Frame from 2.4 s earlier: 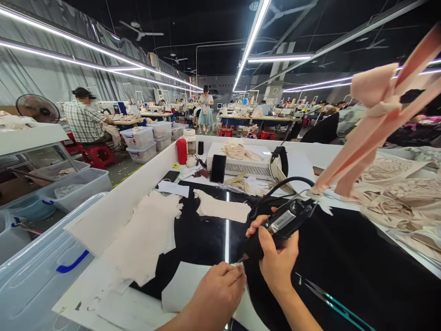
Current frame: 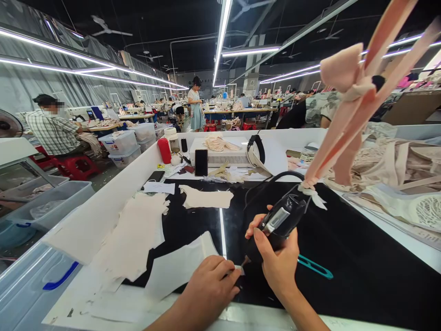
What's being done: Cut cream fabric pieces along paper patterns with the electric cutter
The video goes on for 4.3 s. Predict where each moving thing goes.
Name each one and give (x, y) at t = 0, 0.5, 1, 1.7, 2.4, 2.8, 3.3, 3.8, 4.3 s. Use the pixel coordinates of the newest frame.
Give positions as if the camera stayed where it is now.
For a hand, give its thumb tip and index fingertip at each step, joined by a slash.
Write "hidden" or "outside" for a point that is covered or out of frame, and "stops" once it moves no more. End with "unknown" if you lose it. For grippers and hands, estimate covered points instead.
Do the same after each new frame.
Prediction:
black electric cutter: (279, 222) (278, 219) (277, 220) (285, 226) (282, 227) (285, 228) (286, 228) (286, 228) (279, 222)
left hand: (240, 286)/(243, 272) (238, 285)/(241, 271) (239, 284)/(241, 271) (239, 281)/(242, 271) (234, 281)/(232, 268) (232, 286)/(234, 270) stops
right hand: (252, 224)/(265, 218) (252, 224)/(262, 221) (252, 224)/(263, 220) (256, 228)/(271, 212) (257, 226)/(269, 216) (257, 229)/(270, 217) (258, 230)/(273, 216) (257, 229)/(272, 216) (253, 222)/(267, 210)

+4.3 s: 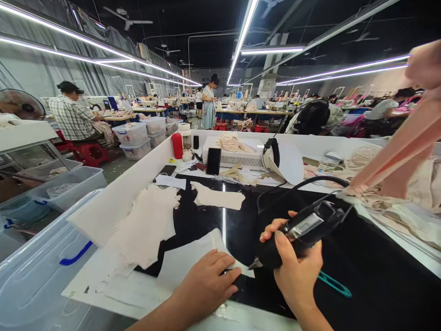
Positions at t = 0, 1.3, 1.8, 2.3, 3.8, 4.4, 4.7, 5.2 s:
black electric cutter: (303, 231) (298, 230) (301, 231) (294, 232) (306, 234) (291, 232) (299, 234) (301, 235)
right hand: (273, 227)/(289, 216) (270, 226)/(285, 215) (270, 227)/(286, 216) (265, 230)/(281, 218) (274, 231)/(292, 221) (260, 230)/(275, 221) (268, 231)/(285, 220) (271, 231)/(289, 221)

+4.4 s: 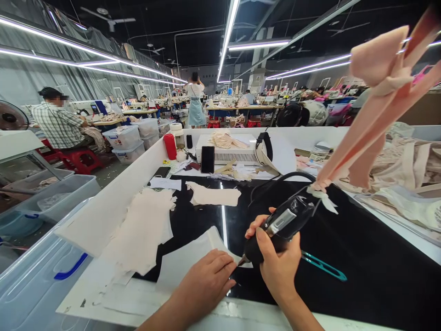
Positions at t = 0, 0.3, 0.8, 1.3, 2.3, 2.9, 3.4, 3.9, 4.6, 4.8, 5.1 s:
black electric cutter: (284, 224) (292, 226) (294, 227) (293, 211) (272, 210) (268, 212) (268, 214) (265, 217) (271, 219) (269, 220) (270, 226)
thin off-white fabric piece: (194, 255) (194, 255) (195, 255) (212, 249) (214, 270) (213, 275) (214, 276) (213, 277) stops
left hand: (235, 279)/(240, 267) (236, 280)/(239, 268) (235, 279)/(239, 268) (211, 261)/(220, 257) (224, 273)/(234, 250) (228, 277)/(232, 253) (227, 277)/(232, 254) (226, 277)/(238, 250) (228, 277)/(231, 261) (228, 276)/(231, 262) (229, 273)/(238, 258)
right hand: (255, 225)/(269, 215) (263, 226)/(278, 213) (265, 225)/(282, 214) (266, 213)/(277, 211) (251, 211)/(260, 209) (247, 215)/(256, 214) (249, 215)/(256, 213) (243, 221)/(252, 213) (246, 223)/(254, 218) (247, 224)/(253, 217) (247, 229)/(259, 215)

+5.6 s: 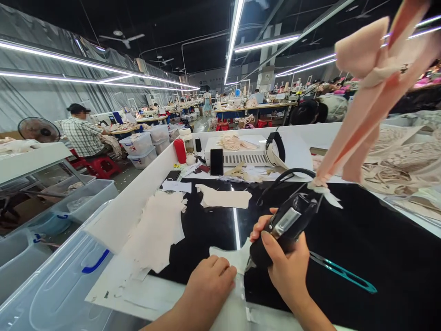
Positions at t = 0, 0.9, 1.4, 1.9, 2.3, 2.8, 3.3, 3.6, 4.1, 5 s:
black electric cutter: (286, 226) (298, 241) (310, 243) (288, 219) (275, 204) (271, 205) (276, 209) (275, 211) (282, 213) (274, 215)
thin off-white fabric piece: (233, 278) (226, 273) (226, 274) (228, 276) (227, 276) (226, 275) (227, 274) (227, 274) (227, 275) (224, 273)
left hand: (230, 275)/(233, 279) (230, 250)/(238, 249) (229, 253)/(236, 251) (231, 254)/(238, 251) (230, 252)/(236, 254) (230, 252)/(235, 254) (229, 252)/(236, 254) (229, 252)/(236, 254) (233, 261)/(237, 264) (230, 266)/(234, 267)
right hand: (260, 228)/(270, 215) (269, 241)/(278, 227) (278, 243)/(286, 228) unknown

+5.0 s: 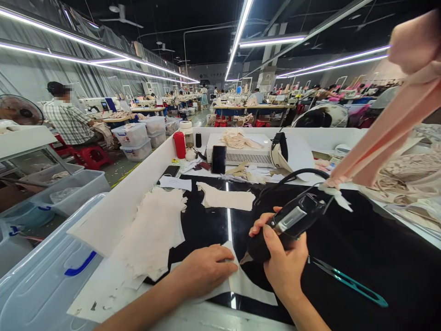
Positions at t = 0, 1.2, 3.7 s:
black electric cutter: (289, 222) (357, 264) hidden
thin off-white fabric piece: (226, 279) (211, 264) (233, 198)
left hand: (233, 271)/(237, 272) (240, 288)/(245, 289) (220, 186)/(223, 183)
right hand: (263, 222)/(275, 213) (294, 252)/(310, 238) (248, 199)/(247, 199)

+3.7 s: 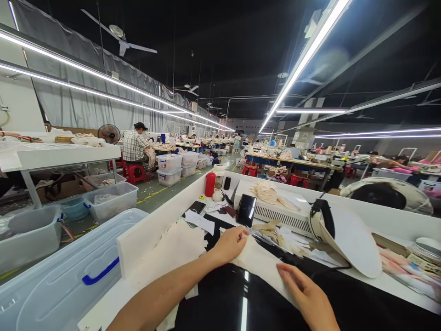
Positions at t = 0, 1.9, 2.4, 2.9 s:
thin off-white fabric piece: (259, 260) (215, 324) outside (255, 330)
left hand: (245, 239)/(248, 237) (224, 297)/(220, 288) (228, 304)/(217, 320) outside/(245, 329)

